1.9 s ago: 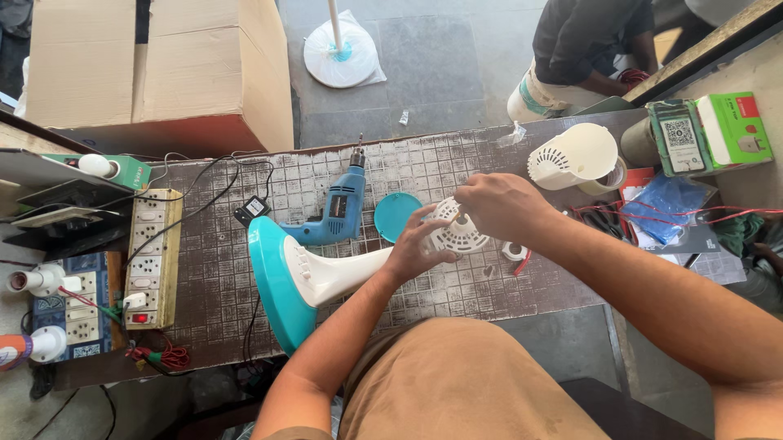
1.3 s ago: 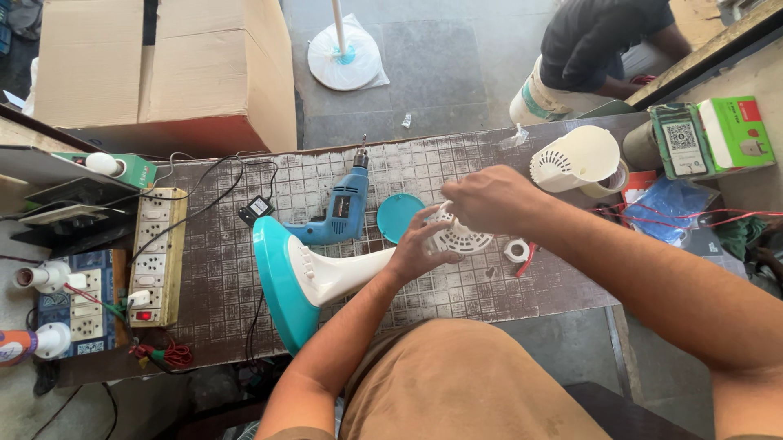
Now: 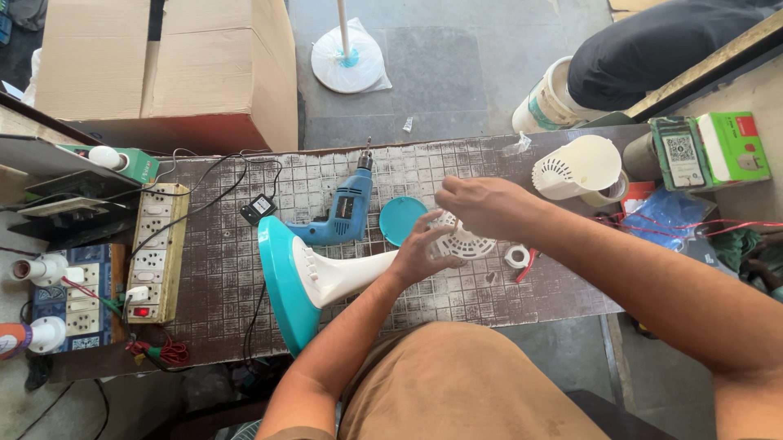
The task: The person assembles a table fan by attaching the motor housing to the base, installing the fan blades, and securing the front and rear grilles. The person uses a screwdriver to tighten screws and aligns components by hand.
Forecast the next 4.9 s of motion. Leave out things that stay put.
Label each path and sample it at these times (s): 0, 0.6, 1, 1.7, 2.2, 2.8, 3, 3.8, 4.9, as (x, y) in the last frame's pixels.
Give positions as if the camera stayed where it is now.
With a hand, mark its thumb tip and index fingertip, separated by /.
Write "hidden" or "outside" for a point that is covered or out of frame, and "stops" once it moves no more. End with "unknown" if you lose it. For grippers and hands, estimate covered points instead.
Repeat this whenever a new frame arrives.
green and yellow screwdriver: (459, 224) (465, 218) (457, 225) (472, 226) (475, 229) (476, 228) (476, 226) (479, 215) (477, 215)
left hand: (459, 268)/(455, 231) (462, 266)/(451, 220) (463, 267)/(441, 213) (461, 269)/(445, 222) (461, 269)/(444, 217) (463, 268)/(446, 218) (463, 268)/(443, 217) (465, 267)/(454, 207) (468, 254)/(470, 216)
right hand: (463, 218)/(452, 204) (475, 213)/(465, 204) (479, 225)/(482, 224) (479, 230)/(479, 224) (477, 231)/(484, 223) (483, 236)/(489, 231) (482, 247)/(487, 245) (497, 217)/(497, 211) (490, 219)/(494, 219)

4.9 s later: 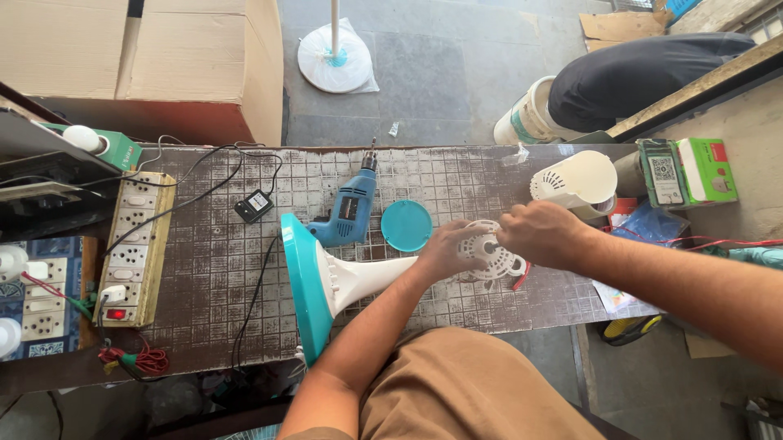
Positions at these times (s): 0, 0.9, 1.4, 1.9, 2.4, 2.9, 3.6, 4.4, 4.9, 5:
green and yellow screwdriver: (502, 232) (516, 225) (523, 221) (515, 230) (510, 232) (505, 234) (510, 239) (509, 241) stops
right hand: (514, 237)/(519, 237) (504, 236)/(516, 231) (534, 222)/(530, 216) (540, 231)/(536, 234) (535, 228)/(525, 231) (525, 236)/(525, 239) (523, 243)/(524, 244) (513, 244)/(527, 246) (525, 247)/(531, 245) (525, 250)/(529, 250)

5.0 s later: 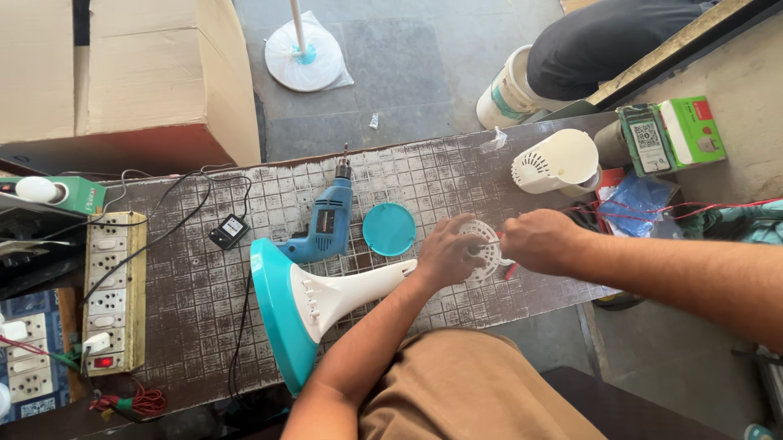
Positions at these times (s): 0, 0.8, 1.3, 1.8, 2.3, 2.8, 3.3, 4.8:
green and yellow screwdriver: (497, 242) (513, 238) (506, 261) (498, 262) (492, 262) (493, 260) (478, 241) (497, 264)
left hand: (481, 266)/(485, 247) (482, 265)/(483, 242) (473, 271)/(485, 241) (471, 267)/(483, 241) (472, 264)/(483, 242) (479, 257)/(478, 235) (477, 262)/(480, 242) (466, 294)/(462, 225)
right hand: (519, 250)/(524, 250) (532, 239)/(530, 239) (530, 262)/(519, 262) (527, 260)/(513, 261) (522, 264)/(511, 264) (515, 270)/(519, 265) (505, 269)/(513, 264) (512, 268)/(516, 260)

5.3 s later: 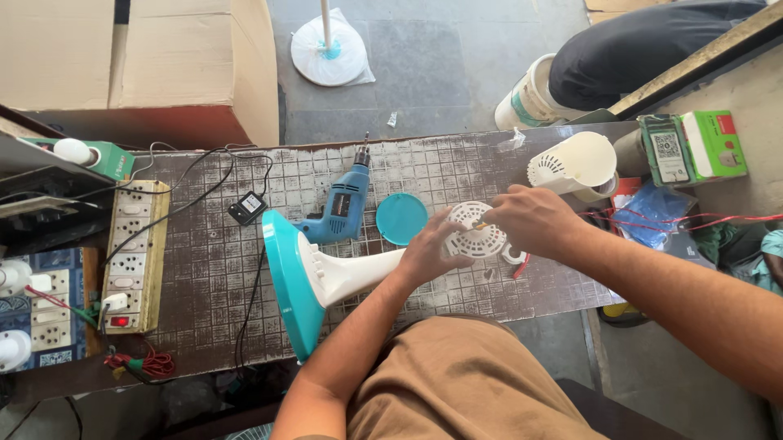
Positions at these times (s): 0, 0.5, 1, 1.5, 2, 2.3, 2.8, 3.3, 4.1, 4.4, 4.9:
white and teal table fan body: (363, 271) (364, 271) (364, 278) (370, 284) (364, 277) (361, 289) (391, 279) (427, 260) (484, 277) (477, 273) (456, 269)
green and yellow screwdriver: (482, 225) (481, 220) (479, 216) (564, 259) (593, 249) stops
white vented motor cover: (573, 164) (573, 164) (573, 164) (573, 164) (573, 164) (573, 164) (565, 157) (665, 248) (585, 336) (584, 364) (601, 319)
left hand: (472, 264)/(464, 230) (470, 263)/(463, 228) (470, 255)/(458, 214) (464, 255)/(448, 225) (477, 250)/(460, 213) (480, 256)/(443, 205) (493, 234)/(450, 190) (419, 237)/(394, 176) (517, 327)/(467, 228) (514, 317)/(475, 229) (487, 318)/(424, 246)
right hand: (509, 228)/(497, 224) (495, 233)/(492, 231) (498, 228)/(497, 224) (540, 276)/(551, 275) (467, 262)/(480, 240) (471, 256)/(485, 238) (557, 180)/(561, 168) (680, 259)/(673, 244) (627, 348)/(556, 308) (637, 385)/(572, 325) (626, 363)/(618, 298)

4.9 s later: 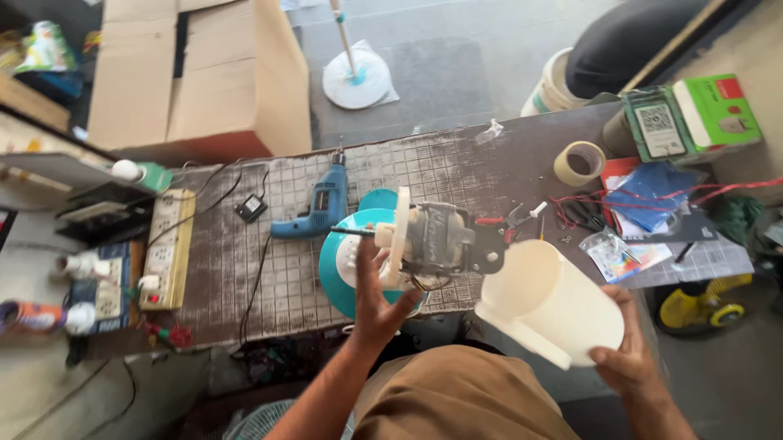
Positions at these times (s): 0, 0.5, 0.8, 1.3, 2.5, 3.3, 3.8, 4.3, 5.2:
white and teal table fan body: (391, 254) (387, 258) (382, 262) (356, 276) (368, 293) (363, 288) (369, 282) (359, 280) (385, 313)
white vented motor cover: (551, 306) (537, 267) (521, 264) (505, 278) (472, 291) (484, 287) (502, 297) (454, 284) (415, 280)
left hand: (415, 298)/(369, 236) (378, 279)/(382, 270) (399, 292)/(400, 283) (405, 302)/(396, 293) (387, 309)/(296, 289) (384, 308)/(397, 294) (402, 290)/(420, 277) (380, 298)/(380, 288) (375, 289)/(298, 263)
right hand: (594, 356)/(598, 290) (545, 311)/(576, 239) (530, 306)/(556, 232) (524, 315)/(537, 240) (486, 326)/(516, 263) (503, 318)/(527, 248) (503, 337)/(553, 297) (455, 317)/(500, 286) (444, 321)/(454, 247)

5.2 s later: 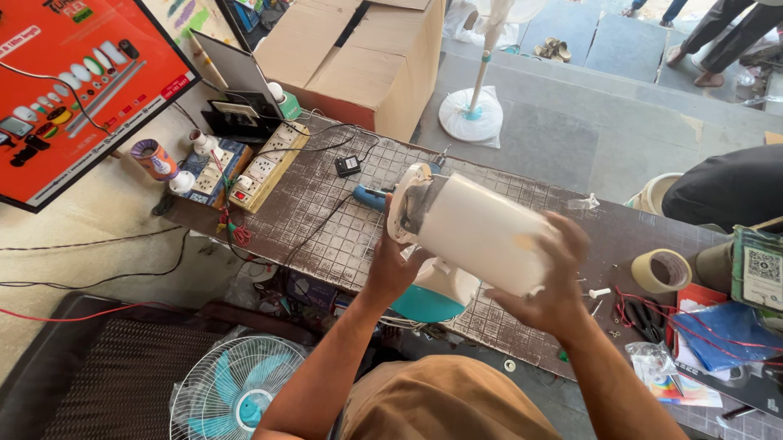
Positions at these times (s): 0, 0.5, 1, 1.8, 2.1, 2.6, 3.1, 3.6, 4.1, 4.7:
white and teal table fan body: (434, 271) (441, 273) (443, 274) (396, 256) (400, 236) (408, 238) (411, 237) (400, 249) stops
white vented motor cover: (487, 235) (469, 225) (472, 227) (540, 269) (530, 284) hidden hidden hidden hidden hidden
left hand: (436, 249)/(389, 196) (434, 250)/(401, 198) (427, 255)/(420, 204) (509, 291)/(490, 220) (524, 304)/(531, 252) (508, 304)/(520, 260) (475, 255)/(480, 248) (469, 274)/(477, 271) stops
right hand: (484, 295)/(528, 233) (488, 280)/(513, 208) (489, 286)/(515, 209) (592, 288)/(565, 246) (551, 279)/(512, 263) (520, 272)/(510, 265) (532, 272)/(528, 258) (496, 274)/(489, 271) (483, 278)/(479, 273) (482, 275)/(482, 271)

